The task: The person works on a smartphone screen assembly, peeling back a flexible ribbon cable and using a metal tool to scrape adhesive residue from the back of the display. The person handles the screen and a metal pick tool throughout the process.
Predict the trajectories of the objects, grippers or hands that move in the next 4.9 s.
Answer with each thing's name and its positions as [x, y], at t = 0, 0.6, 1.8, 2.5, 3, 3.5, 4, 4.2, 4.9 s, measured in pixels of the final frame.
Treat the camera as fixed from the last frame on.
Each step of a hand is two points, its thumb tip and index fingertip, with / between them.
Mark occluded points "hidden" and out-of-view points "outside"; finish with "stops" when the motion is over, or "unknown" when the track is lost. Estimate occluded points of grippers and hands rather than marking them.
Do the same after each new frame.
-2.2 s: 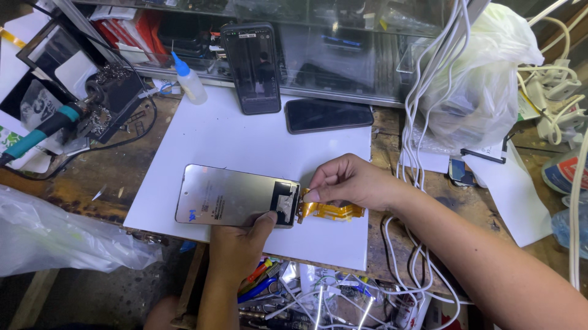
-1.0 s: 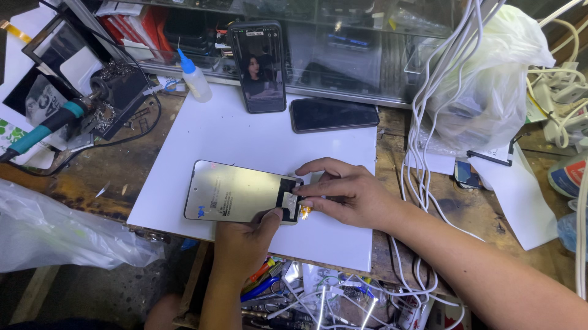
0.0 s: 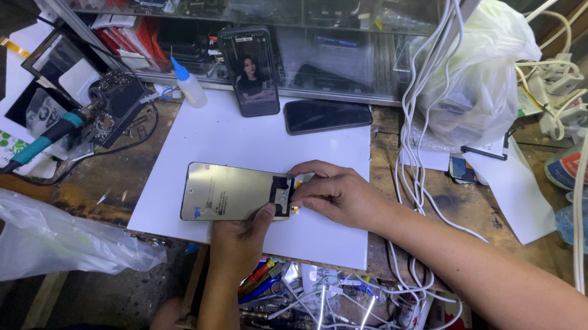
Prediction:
phone display panel with orange ribbon cable: [239, 192] [238, 191] [239, 189] [239, 190] [242, 186] [243, 185] [252, 176] stops
left hand: [271, 209]/[274, 207] [271, 205]/[272, 200] [272, 207]/[274, 202] [272, 205]/[275, 199] [272, 206]/[275, 201] [272, 205]/[275, 199] [272, 202]/[260, 186] [272, 202]/[260, 184] [271, 202]/[261, 181]
right hand: [303, 205]/[295, 201] [300, 210]/[291, 190] [304, 193]/[296, 184] [306, 190]/[295, 163] [310, 184]/[299, 177] [311, 180]/[300, 177] [310, 187]/[309, 191] [309, 185]/[306, 189] [318, 185]/[303, 178]

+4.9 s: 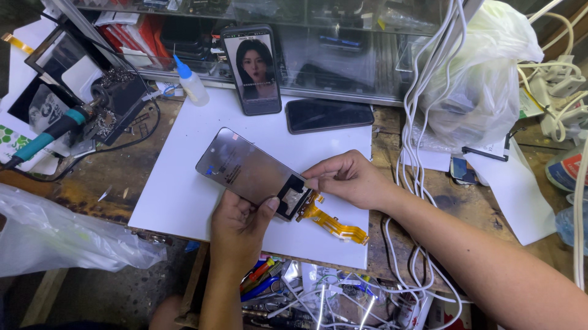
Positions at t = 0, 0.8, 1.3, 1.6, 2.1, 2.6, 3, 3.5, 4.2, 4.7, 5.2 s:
phone display panel with orange ribbon cable: [254, 175] [258, 175] [273, 181] [275, 191] [272, 200] [268, 208] [268, 215] [265, 209] [260, 208] [211, 252] [229, 233]
thin metal pick tool: hidden hidden hidden hidden [243, 292] [236, 200] [245, 173] [245, 175] [249, 177] [184, 227] [204, 207]
black adhesive tape piece: [291, 196] [295, 199] [312, 191] [310, 198] [305, 205] [302, 213] [296, 220] [294, 214] [289, 212] [240, 252] [257, 235]
left hand: [274, 201]/[263, 179] [279, 201]/[267, 182] [204, 223]/[205, 216] [267, 296]/[264, 290] [261, 290]/[258, 276] [231, 194]/[239, 171] [264, 180]/[259, 172] [261, 176]/[254, 171] [262, 179]/[256, 176] [206, 228]/[198, 225] [224, 209]/[215, 210]
right hand: [320, 185]/[305, 177] [311, 186]/[302, 183] [314, 173]/[303, 172] [306, 182]/[294, 180] [302, 193]/[291, 186] [302, 212]/[289, 187] [296, 218]/[286, 194] [299, 207]/[285, 175] [295, 204]/[281, 174] [243, 243]/[225, 214] [257, 227]/[241, 198]

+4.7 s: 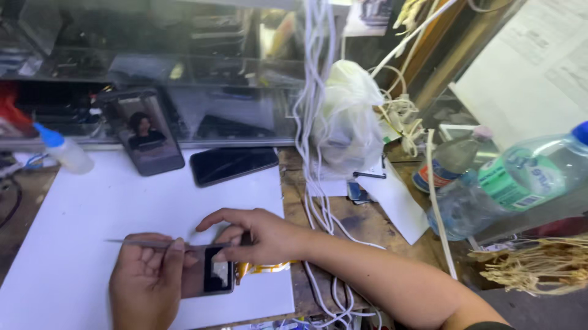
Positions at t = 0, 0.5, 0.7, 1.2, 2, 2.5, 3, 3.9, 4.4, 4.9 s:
phone display panel with orange ribbon cable: [187, 271] [207, 250] [248, 221] [244, 216] [244, 216] [244, 216] [246, 216] [242, 224] [202, 275] [235, 236]
thin metal pick tool: [154, 244] [178, 222] [227, 188] [235, 185] [236, 184] [233, 184] [238, 186] [223, 190] [178, 244] [215, 200]
black adhesive tape piece: [218, 270] [238, 251] [275, 225] [274, 221] [274, 221] [274, 220] [275, 221] [269, 230] [232, 274] [263, 242]
left hand: [180, 244]/[170, 241] [200, 224]/[190, 224] [244, 194]/[235, 190] [248, 186]/[240, 183] [248, 187]/[241, 183] [249, 187]/[242, 184] [250, 189]/[243, 186] [239, 193]/[230, 189] [192, 242]/[184, 242] [231, 202]/[224, 199]
right hand: [222, 260]/[202, 229] [238, 243]/[221, 212] [280, 217]/[268, 188] [278, 212]/[264, 183] [278, 212]/[265, 183] [279, 212]/[266, 183] [278, 212]/[267, 196] [276, 218]/[266, 209] [236, 262]/[220, 252] [273, 233]/[260, 220]

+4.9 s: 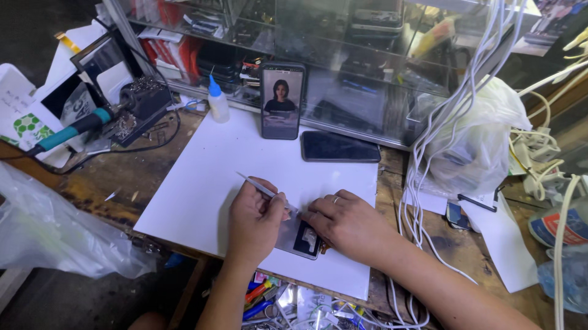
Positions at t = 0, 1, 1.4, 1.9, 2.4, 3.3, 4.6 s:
phone display panel with orange ribbon cable: [280, 229] [281, 218] [282, 217] [281, 212] stops
thin metal pick tool: [268, 192] [271, 176] stops
black adhesive tape piece: [308, 239] [309, 227] [310, 229] [316, 225] [316, 225] hidden [325, 204]
left hand: [282, 196]/[276, 193] [286, 180]/[280, 177] stops
right hand: [319, 232]/[307, 217] [318, 223]/[315, 212] [314, 220]/[308, 211] [322, 213]/[320, 212] [328, 220]/[326, 215] [319, 244]/[305, 232] [338, 204]/[339, 203]

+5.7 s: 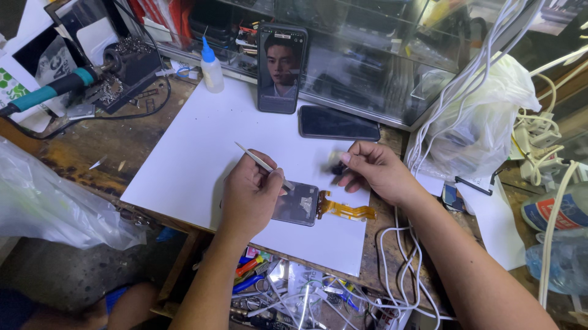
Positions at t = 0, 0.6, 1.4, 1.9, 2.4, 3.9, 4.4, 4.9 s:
thin metal pick tool: [265, 166] [265, 166] [264, 165] [264, 166] [265, 166] [279, 170] stops
black adhesive tape piece: [339, 170] [340, 177] [307, 233] hidden hidden hidden hidden hidden
left hand: [282, 171]/[277, 167] [280, 171]/[275, 167] [281, 170]/[274, 167] [282, 171]/[275, 168] [281, 170]/[275, 168] [294, 175]/[285, 170] stops
right hand: [346, 156]/[347, 164] [345, 156]/[342, 164] [320, 233]/[309, 221] [322, 188]/[324, 179] [325, 209]/[325, 194] [321, 203]/[325, 197] stops

